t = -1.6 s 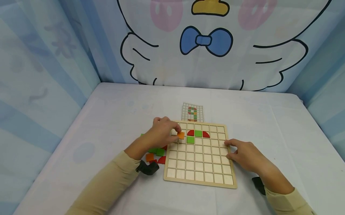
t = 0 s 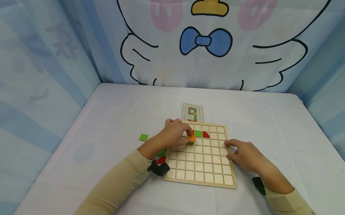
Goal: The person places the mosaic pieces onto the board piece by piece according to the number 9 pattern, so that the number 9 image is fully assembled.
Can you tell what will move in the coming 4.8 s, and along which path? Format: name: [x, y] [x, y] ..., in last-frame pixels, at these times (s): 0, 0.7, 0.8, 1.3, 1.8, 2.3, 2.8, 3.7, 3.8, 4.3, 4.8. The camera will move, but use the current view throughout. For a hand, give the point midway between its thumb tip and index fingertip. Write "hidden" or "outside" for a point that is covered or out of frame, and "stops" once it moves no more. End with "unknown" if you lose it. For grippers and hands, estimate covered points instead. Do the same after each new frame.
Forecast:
orange square mosaic tile: [192, 139] [196, 140] [197, 140] [199, 141] [203, 141] [205, 141] stops
left hand: [192, 138] [196, 140] [196, 140] [199, 140] [202, 140] [205, 140] stops

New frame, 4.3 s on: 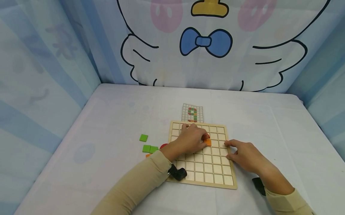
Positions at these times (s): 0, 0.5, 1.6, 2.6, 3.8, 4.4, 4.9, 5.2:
left hand: [208, 141] [207, 141] [207, 141] [207, 141] [193, 136] [180, 133] [169, 132] [164, 132]

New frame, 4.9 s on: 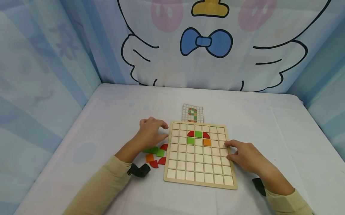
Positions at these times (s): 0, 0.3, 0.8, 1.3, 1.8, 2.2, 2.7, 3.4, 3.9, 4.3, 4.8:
left hand: [169, 132] [164, 132] [157, 132] [150, 133] [147, 135] [146, 136] [147, 137] [155, 140] [160, 141] [163, 142] [166, 142]

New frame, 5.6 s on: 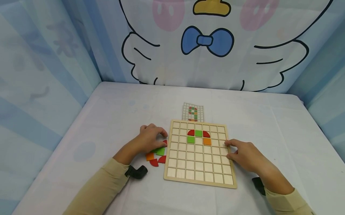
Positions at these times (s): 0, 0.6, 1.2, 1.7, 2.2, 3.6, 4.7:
red quarter-circle mosaic tile: [164, 143] [162, 140] [162, 140] [161, 139] [160, 139] [164, 139] [186, 145]
left hand: [168, 141] [166, 139] [165, 139] [164, 140] [163, 139] [168, 139] [190, 145]

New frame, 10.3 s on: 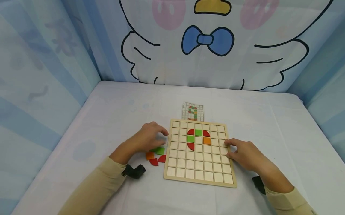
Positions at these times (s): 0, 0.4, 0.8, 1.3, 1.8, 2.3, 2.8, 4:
green square mosaic tile: [144, 136] [144, 136] [144, 136] [144, 136] [144, 136] [144, 135] [146, 134] [160, 138]
left hand: [168, 139] [155, 137] [149, 136] [145, 136] [145, 135] [146, 134] [147, 134] [162, 138]

